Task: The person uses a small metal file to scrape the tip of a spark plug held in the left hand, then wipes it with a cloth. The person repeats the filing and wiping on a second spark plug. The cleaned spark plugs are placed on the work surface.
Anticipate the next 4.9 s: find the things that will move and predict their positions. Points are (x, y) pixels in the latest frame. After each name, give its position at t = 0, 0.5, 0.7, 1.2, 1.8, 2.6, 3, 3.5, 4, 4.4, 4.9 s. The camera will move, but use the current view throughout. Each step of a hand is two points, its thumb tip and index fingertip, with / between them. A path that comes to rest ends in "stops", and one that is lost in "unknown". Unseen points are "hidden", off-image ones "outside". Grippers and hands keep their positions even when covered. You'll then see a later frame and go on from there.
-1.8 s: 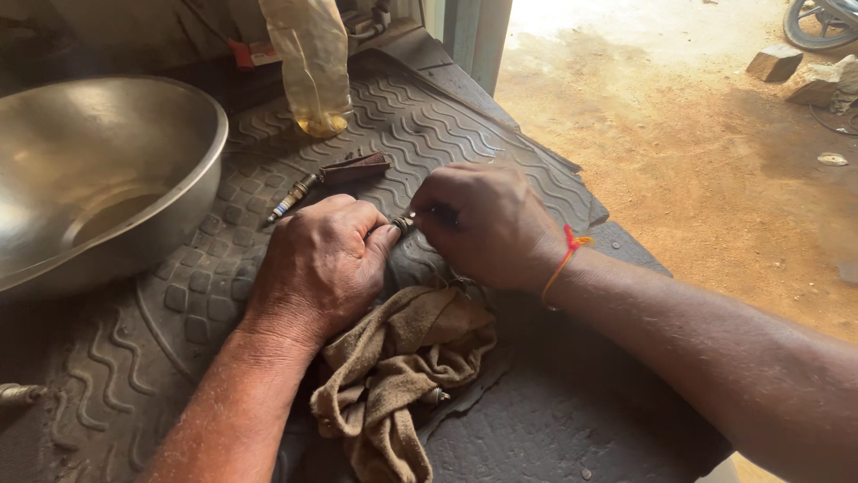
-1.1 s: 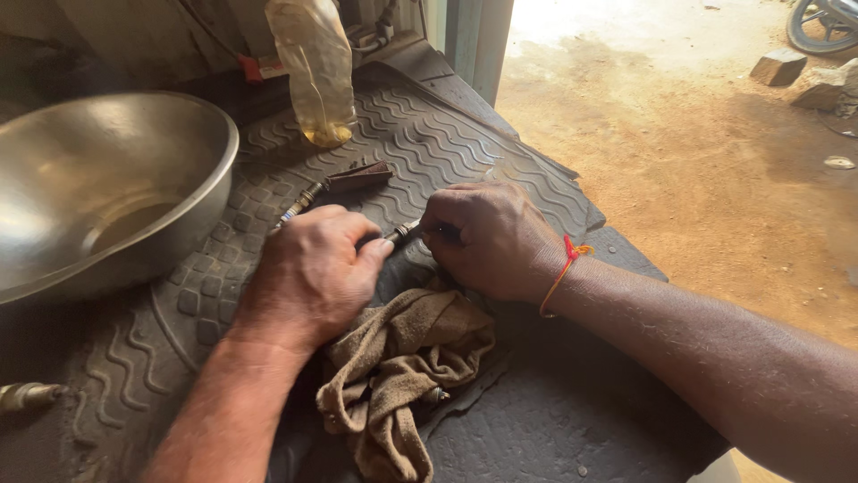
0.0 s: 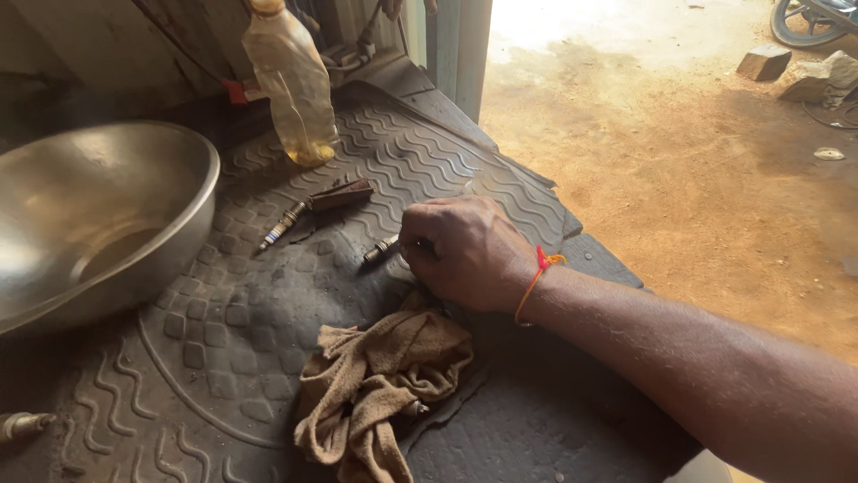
small flat metal blade: hidden hidden hidden hidden hidden (419, 206) (409, 200) (400, 211) stops
left hand: (386, 337)/(351, 308) (402, 315)/(371, 274) (404, 300)/(372, 256) (382, 251)/(358, 209) (377, 257)/(365, 256) (387, 263)/(371, 257) (382, 260)/(369, 261) (383, 260)/(365, 267) (385, 261)/(362, 270) (396, 272)/(368, 261) (386, 255)/(359, 266)
right hand: (409, 252)/(414, 245) (413, 255)/(415, 247) (411, 257)/(415, 249) (411, 258)/(416, 250) (416, 216)/(423, 210) (417, 233)/(424, 226) (399, 219)/(425, 215) (396, 231)/(402, 220) stops

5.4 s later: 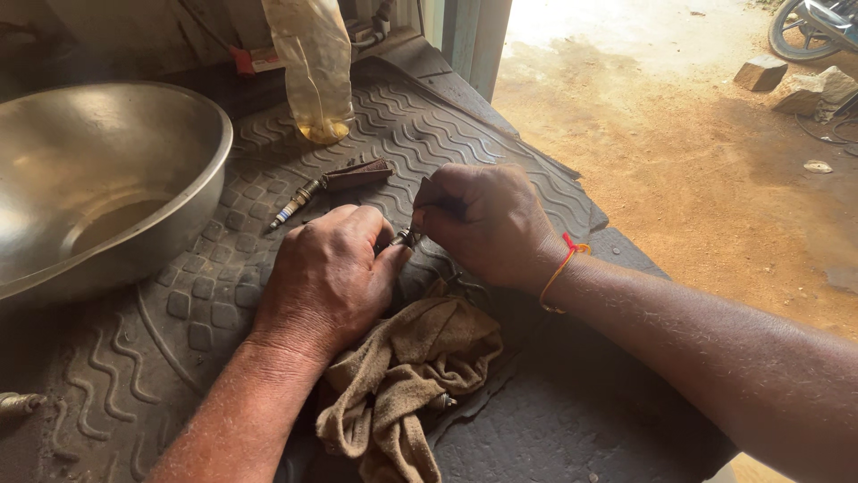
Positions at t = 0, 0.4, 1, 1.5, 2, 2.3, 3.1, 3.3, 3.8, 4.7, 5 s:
left hand: (406, 246)/(379, 244) (406, 243)/(380, 248) (403, 237)/(377, 249) (403, 249)/(378, 245) (404, 238)/(379, 248) (406, 246)/(375, 248) (407, 241)/(381, 246) (405, 247)/(374, 239) (405, 234)/(381, 236) stops

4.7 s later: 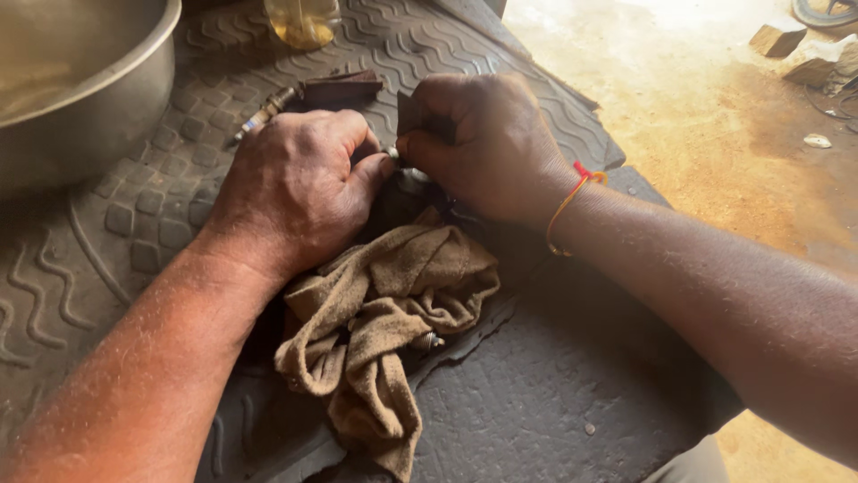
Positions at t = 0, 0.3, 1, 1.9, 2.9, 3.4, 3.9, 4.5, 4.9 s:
spark plug with white insulator: (391, 153) (390, 151) (399, 154) (404, 166) (396, 165) stops
small flat metal blade: (405, 115) (404, 113) (435, 79) (414, 101) (409, 105) (402, 123) (415, 105) (420, 104) (411, 120)
left hand: (390, 158)/(363, 158) (388, 154)/(360, 154) (386, 165)/(365, 162) (394, 169)/(370, 167) (403, 164)/(364, 171) (394, 163)/(363, 166) (392, 160)/(360, 170) (391, 176)/(364, 168) (392, 167)/(359, 174)
right hand: (406, 146)/(414, 130) (407, 145)/(416, 132) (427, 107)/(434, 111) (409, 135)/(426, 132) (405, 137)/(418, 127) (406, 159)/(411, 142) (407, 139)/(417, 125) (410, 138)/(424, 123) (408, 150)/(412, 135)

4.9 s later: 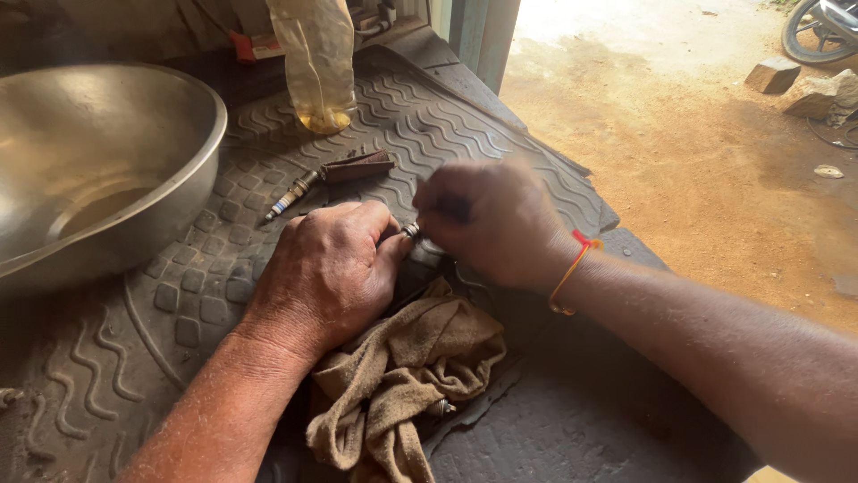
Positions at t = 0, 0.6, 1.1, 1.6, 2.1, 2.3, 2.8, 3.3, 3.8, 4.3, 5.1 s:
spark plug with white insulator: (412, 231) (412, 232) (413, 231) (415, 226) (405, 206) (404, 208) (395, 209) (399, 211) (321, 119) (369, 135) (376, 189)
small flat metal blade: (424, 193) (425, 196) (431, 180) (441, 179) (450, 219) (471, 231) stops
brown cloth rag: (404, 378) (404, 378) (404, 378) (404, 378) (404, 378) (409, 375) (414, 297) (416, 306) (415, 278) (408, 355) (408, 355)
thin dark metal file: hidden hidden hidden hidden hidden hidden hidden hidden (369, 322) (410, 297) (458, 267)
left hand: (407, 235)/(378, 242) (408, 233)/(383, 239) (406, 232)/(384, 241) (398, 233)/(378, 237) (386, 220)/(371, 213) (381, 221)/(367, 215) (388, 210)/(378, 202) (392, 209)/(386, 210) (292, 114)/(284, 116) (331, 139)/(330, 133) (347, 179)/(347, 178)
right hand: (422, 219)/(425, 205) (422, 224)/(425, 209) (420, 204)/(427, 195) (440, 192)/(439, 202) (450, 237)/(446, 223) (452, 295)/(449, 301) (442, 180)/(438, 168) (427, 203)/(409, 193) (432, 204)/(396, 180) (451, 290)/(432, 283) (465, 270)/(459, 259)

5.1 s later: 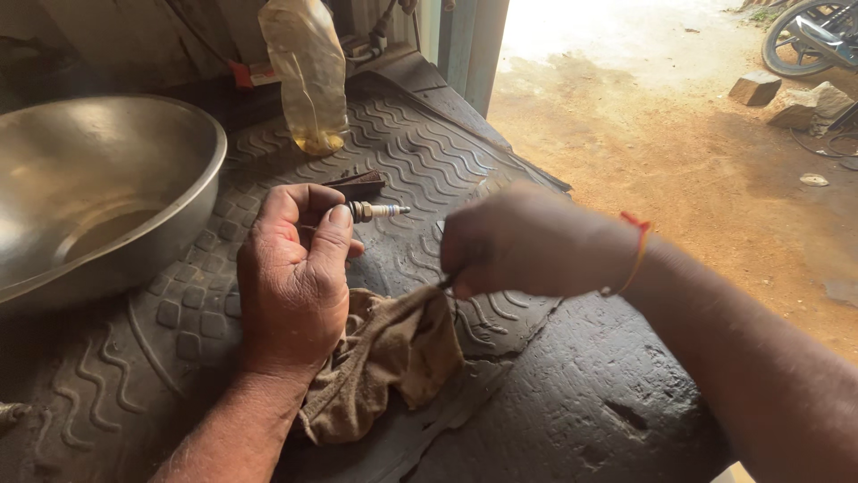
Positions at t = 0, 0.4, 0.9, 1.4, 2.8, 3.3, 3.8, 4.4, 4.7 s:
spark plug with white insulator: (369, 211) (401, 235) (426, 221) (445, 224) (426, 236) stops
thin dark metal file: (449, 280) (484, 204) (460, 203) (492, 167) (429, 220) (430, 223) (428, 223) (426, 221) (421, 225)
left hand: (342, 202)/(343, 201) (380, 223)/(376, 217) (411, 246)/(408, 210) (442, 233)/(426, 228) (421, 247)/(395, 254) (420, 246)/(397, 255) (421, 243)/(399, 254) (418, 242)/(397, 255) (398, 236)/(393, 257)
right hand: (454, 283)/(449, 273) (507, 166)/(506, 166) (440, 218)/(448, 222) (476, 164)/(481, 171) (437, 210)/(439, 210) (441, 210)/(443, 214) (439, 206)/(438, 212) (439, 202)/(442, 206) (427, 212)/(432, 211)

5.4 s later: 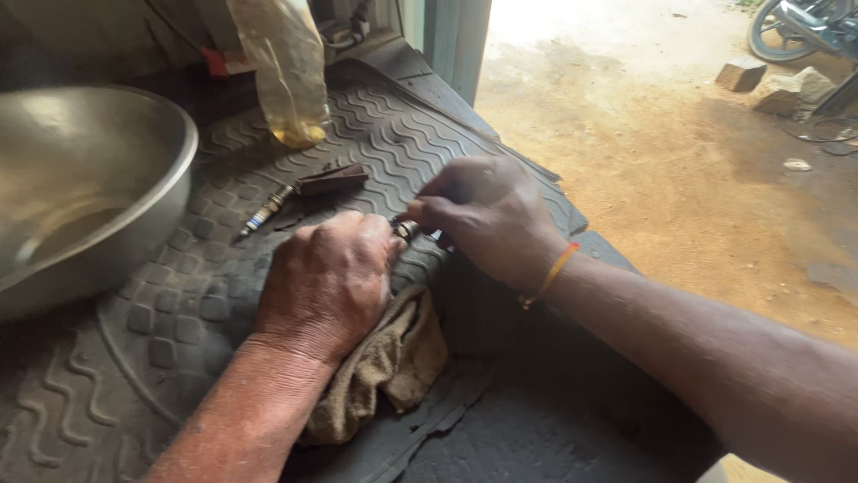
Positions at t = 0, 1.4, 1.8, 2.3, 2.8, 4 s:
spark plug with white insulator: (406, 229) (409, 227) (411, 245) (404, 251) (392, 231) (389, 230)
thin dark metal file: (404, 217) (413, 216) (415, 231) (420, 214) (410, 214) (404, 221)
left hand: (398, 235)/(377, 245) (394, 231)/(373, 238) (391, 226)/(368, 245) (407, 264)/(391, 235) (384, 240)/(376, 234) (379, 230)/(371, 241)
right hand: (412, 199)/(416, 202) (425, 216)/(428, 208) (423, 230)/(431, 221) (430, 205)/(432, 202) (423, 217)/(420, 206) (411, 234)/(413, 222)

